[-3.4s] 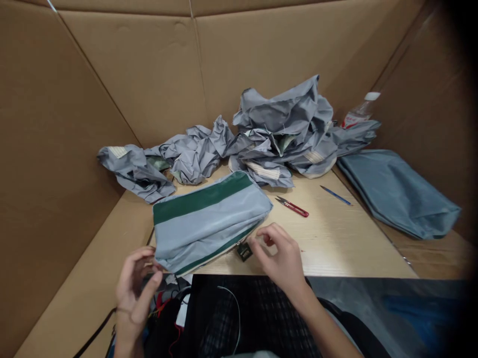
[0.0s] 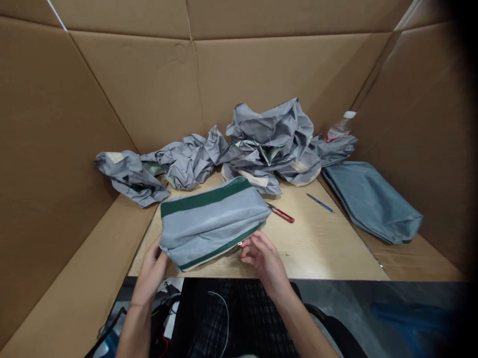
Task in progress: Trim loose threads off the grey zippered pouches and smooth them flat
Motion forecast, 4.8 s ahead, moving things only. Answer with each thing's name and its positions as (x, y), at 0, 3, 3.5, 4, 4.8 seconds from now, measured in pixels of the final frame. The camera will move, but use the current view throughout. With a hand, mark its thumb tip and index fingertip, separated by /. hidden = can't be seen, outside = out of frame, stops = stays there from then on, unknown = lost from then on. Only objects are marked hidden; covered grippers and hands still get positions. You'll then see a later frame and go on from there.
grey zippered pouch with green stripe: (213, 225) (254, 249) (204, 242) (204, 236) (203, 235)
left hand: (175, 240)/(174, 232) (181, 245)/(182, 256) unknown

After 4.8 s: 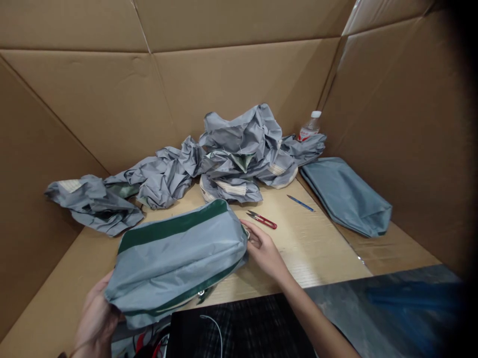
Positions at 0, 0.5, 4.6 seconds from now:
left hand: (138, 281)/(132, 268) (110, 267)/(117, 261) unknown
right hand: (241, 237)/(237, 221) (250, 224)/(252, 231) (400, 225)/(424, 225)

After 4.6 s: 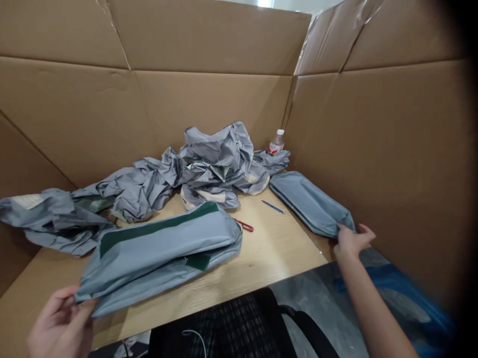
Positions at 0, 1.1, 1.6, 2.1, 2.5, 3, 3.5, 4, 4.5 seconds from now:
grey zippered pouch with green stripe: hidden (162, 283) (169, 281) (181, 271) (183, 273) (172, 279) (174, 282) (172, 292) (165, 287)
right hand: (341, 220)/(355, 218) (222, 263)/(221, 246) (239, 257)/(235, 253) (240, 249)/(236, 237) (238, 250)/(232, 229) (246, 251)/(236, 231) (245, 252)/(237, 239) (252, 259)/(242, 248) (244, 248)/(251, 243)

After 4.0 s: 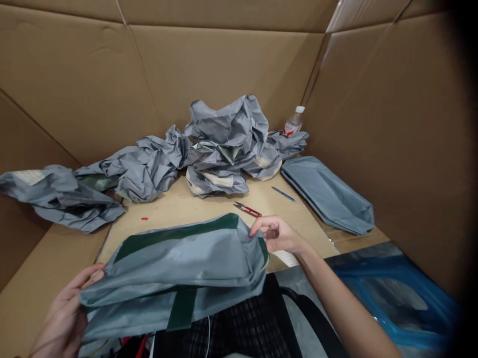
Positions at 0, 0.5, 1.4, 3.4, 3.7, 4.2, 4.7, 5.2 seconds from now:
grey zippered pouch with green stripe: (178, 274) (171, 270) (199, 261) (181, 239) (185, 243) (193, 247) (190, 241) (191, 242)
left hand: (108, 275)/(104, 267) (93, 273)/(82, 271) (113, 304)/(123, 268) (107, 264)/(96, 257) (125, 255)/(120, 250) (129, 273)/(120, 272) (156, 264)/(153, 252) (144, 262)/(155, 262)
right hand: (264, 249)/(251, 236) (254, 237)/(262, 232) (262, 232)/(264, 223) (252, 226)/(252, 221) (246, 226)/(258, 225) (246, 224)/(259, 226) (237, 250)/(228, 231) (237, 233)/(231, 238)

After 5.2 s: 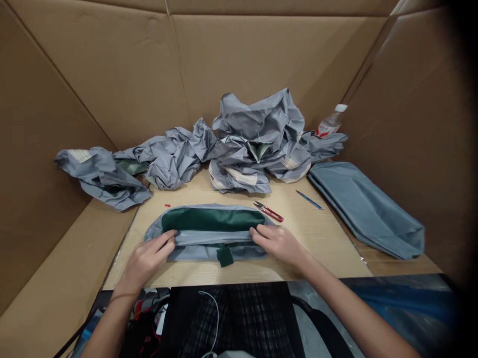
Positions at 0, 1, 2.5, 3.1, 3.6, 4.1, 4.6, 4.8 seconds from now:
grey zippered pouch with green stripe: (211, 234) (206, 224) (205, 243) (206, 253) (209, 254) (214, 264) (213, 269) (213, 271)
left hand: (166, 246)/(176, 247) (167, 243)/(156, 236) (172, 226)/(168, 212) (176, 242)/(179, 236) (195, 243)/(199, 222) (213, 235)/(199, 248) (194, 242)/(180, 235) (191, 241)/(176, 235)
right hand: (258, 233)/(250, 237) (263, 245)/(252, 225) (241, 219)/(244, 201) (243, 222)/(242, 227) (231, 236)/(224, 223) (218, 235)/(230, 239) (226, 234)/(234, 229) (228, 234)/(236, 229)

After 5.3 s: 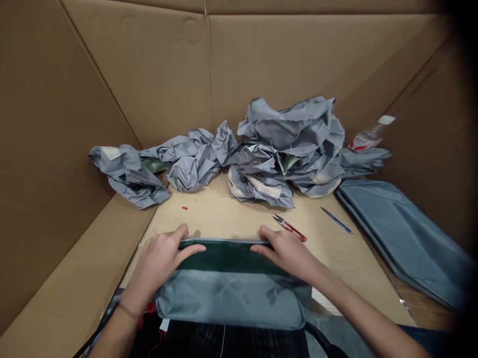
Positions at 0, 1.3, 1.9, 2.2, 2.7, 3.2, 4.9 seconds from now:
grey zippered pouch with green stripe: (232, 283) (226, 250) (225, 251) (226, 250) (228, 252) (223, 253) (225, 271)
left hand: (200, 243)/(184, 241) (197, 279)/(207, 258) (211, 244)/(207, 221) (211, 243)/(207, 221) (198, 237)/(193, 231) (223, 261)/(224, 249) (152, 282)/(168, 265)
right hand: (253, 245)/(263, 244) (256, 281)/(243, 257) (244, 245)/(250, 219) (243, 244)/(250, 219) (260, 237)/(259, 235) (259, 258)/(252, 256) (282, 280)/(263, 265)

